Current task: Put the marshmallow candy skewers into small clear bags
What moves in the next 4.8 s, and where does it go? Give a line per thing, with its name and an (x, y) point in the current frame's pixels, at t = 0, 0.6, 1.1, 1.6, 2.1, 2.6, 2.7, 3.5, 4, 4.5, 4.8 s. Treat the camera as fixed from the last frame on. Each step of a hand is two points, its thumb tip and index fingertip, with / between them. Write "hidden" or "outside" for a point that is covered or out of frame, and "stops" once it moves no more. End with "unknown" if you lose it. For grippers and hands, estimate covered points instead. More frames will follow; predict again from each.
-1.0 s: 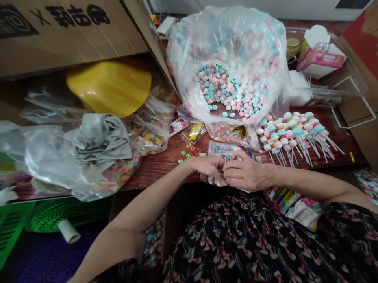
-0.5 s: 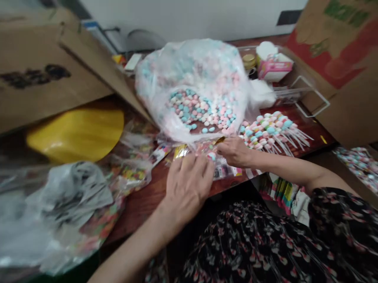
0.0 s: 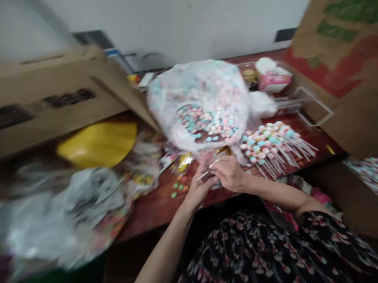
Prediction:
bagged marshmallow skewer: (216, 173) outside hidden hidden hidden hidden hidden hidden hidden hidden hidden
marshmallow skewer with blue end: hidden hidden hidden hidden hidden (282, 133) (282, 133) (246, 168) (242, 172) (238, 173) (239, 172)
left hand: (219, 176)/(214, 159) (144, 266)/(147, 267) (230, 186)/(234, 183) (230, 179)/(231, 179) (226, 181)/(230, 178) (223, 178)/(225, 178) (223, 176)/(224, 178) (221, 173)/(221, 176) (223, 175)/(223, 177) (223, 177)/(225, 175) (228, 182)/(231, 170)
right hand: (215, 171)/(215, 175) (200, 201)/(197, 204) (250, 169)/(247, 170) (281, 154)/(277, 153) (283, 149)/(282, 149) (292, 145)/(289, 148) (291, 146)/(288, 149) (272, 170)/(270, 174) (270, 171)/(266, 174) (264, 171)/(257, 174) (265, 171)/(257, 172)

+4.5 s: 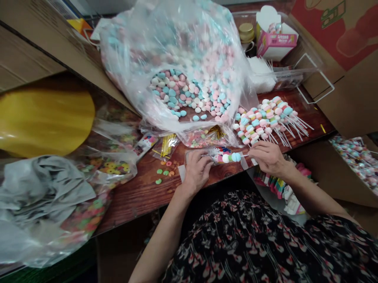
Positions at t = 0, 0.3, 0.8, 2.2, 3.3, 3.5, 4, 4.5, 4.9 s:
marshmallow skewer with blue end: (228, 158) (229, 157) (222, 165) (217, 167) (219, 170) (212, 176) (205, 170) (213, 184) (206, 177)
small clear printed bag: (206, 160) (208, 160) (209, 165) (211, 171) (217, 172) (211, 178) (205, 172) (215, 185) (208, 178)
left hand: (211, 163)/(213, 160) (217, 167)/(220, 155) (213, 169)/(214, 168) (215, 177)/(215, 164) (232, 174)/(231, 171) (221, 164)/(223, 160) (209, 157)/(204, 146) (207, 167)/(212, 168) (209, 165)/(211, 170)
right hand: (256, 155)/(248, 158) (257, 155)/(249, 157) (254, 163)/(246, 168) (238, 160)/(234, 163) (227, 164)/(229, 163) (230, 156)/(227, 157) (219, 156)/(216, 146) (211, 161)/(206, 164) (213, 156)/(210, 160)

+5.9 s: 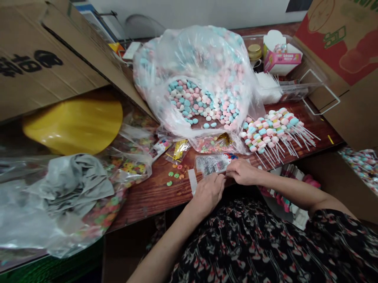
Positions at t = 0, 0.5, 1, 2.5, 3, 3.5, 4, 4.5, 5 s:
marshmallow skewer with blue end: (215, 193) (217, 186) (210, 191) (202, 181) (208, 173) (211, 171) (208, 198) (208, 203) (218, 170)
small clear printed bag: (215, 194) (217, 187) (210, 192) (202, 182) (208, 175) (210, 173) (207, 199) (208, 203) (219, 171)
gold twist tie: hidden hidden (223, 137) (216, 139) (207, 157) (218, 159) (218, 180) (216, 167) (215, 155)
left hand: (224, 182)/(224, 184) (219, 176)/(219, 185) (217, 172)/(219, 178) (205, 164)/(208, 166) (215, 158)/(214, 163) (213, 160)/(213, 170) (222, 186)/(221, 193) (223, 204)/(219, 203) (229, 191)/(224, 188)
right hand: (228, 175)/(231, 180) (224, 136)/(221, 138) (225, 132)/(222, 136) (220, 140)/(218, 142) (218, 157)/(208, 160) (221, 161)/(217, 159) (226, 184)/(226, 187) (224, 198)/(225, 195) (218, 163)/(219, 167)

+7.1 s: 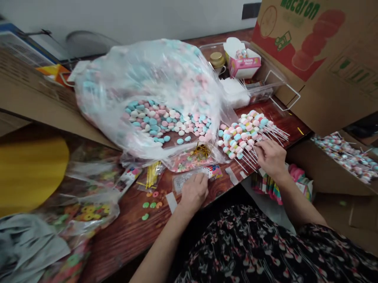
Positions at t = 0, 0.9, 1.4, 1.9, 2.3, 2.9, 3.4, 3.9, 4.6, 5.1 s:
marshmallow skewer with pink end: hidden (227, 157) (216, 172) (211, 179) (211, 178) (215, 183) (218, 192) (219, 175) (216, 182) (212, 184)
small clear printed bag: (195, 178) (196, 179) (194, 181) (195, 182) (197, 182) (209, 187) (214, 202) (204, 183) (209, 186) (210, 186)
left hand: (203, 183)/(207, 182) (200, 183)/(204, 180) (198, 180)/(199, 181) (200, 183)/(201, 181) (208, 185)/(210, 176) (223, 194)/(223, 179) (225, 212)/(227, 176) (210, 190)/(211, 173) (210, 188)/(208, 190) (208, 190)/(208, 188)
right hand: (256, 148)/(254, 147) (249, 163)/(244, 160) (240, 171)/(237, 171) (235, 171)/(233, 175) (235, 172)/(230, 174) (229, 172)/(229, 174) (232, 169)/(232, 171) (236, 163)/(237, 166) (235, 171)/(235, 173) (227, 177)/(226, 178)

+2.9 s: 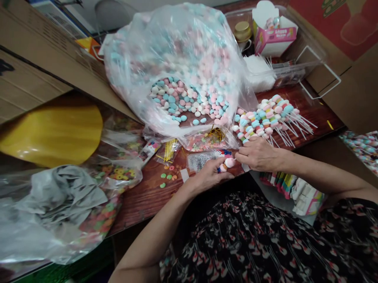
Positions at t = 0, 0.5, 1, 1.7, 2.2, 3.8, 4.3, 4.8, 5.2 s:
marshmallow skewer with pink end: (226, 165) (228, 174) (231, 158) (227, 164) (222, 166) (208, 174) (198, 190) (187, 209) (190, 211)
small clear printed bag: (219, 168) (223, 182) (215, 164) (219, 168) (220, 168) (208, 176) (200, 191) (189, 209) (191, 211)
left hand: (233, 177)/(233, 163) (233, 193)/(239, 161) (220, 171)/(222, 156) (220, 170)/(218, 171) (218, 170)/(218, 169) unknown
right hand: (242, 157)/(241, 159) (245, 154)/(245, 156) (250, 148)/(250, 152) (248, 156)/(247, 158) (238, 162)/(237, 163) (212, 165)/(213, 167) (201, 164)/(199, 168) (203, 179)/(199, 183) (207, 176)/(203, 179)

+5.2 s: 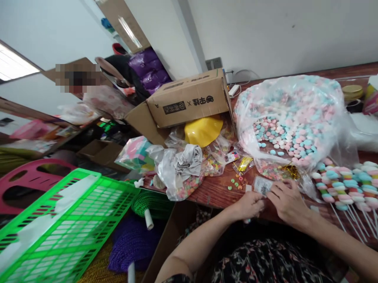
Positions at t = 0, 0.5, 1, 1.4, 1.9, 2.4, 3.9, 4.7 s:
marshmallow skewer with pink end: (248, 219) (246, 212) (244, 204) (236, 202) (261, 199) (276, 197) (277, 202) (280, 195)
small clear printed bag: (247, 220) (246, 212) (244, 205) (235, 204) (260, 200) (275, 199) (276, 200) (280, 196)
gold twist tie: hidden hidden hidden (253, 162) (262, 181) (277, 181) hidden (279, 185)
left hand: (268, 206)/(263, 209) (270, 213)/(268, 218) (250, 197)/(250, 203) (241, 190)/(241, 192) (270, 187)/(268, 191) (284, 187)/(281, 193) (287, 202)/(280, 190) (284, 196)/(285, 187)
right hand: (274, 199)/(268, 200) (275, 207)/(274, 210) (264, 172)/(263, 175) (257, 172)/(257, 174) (276, 189)/(265, 184) (293, 194)/(290, 188) (293, 217)/(291, 219) (285, 188)/(283, 193)

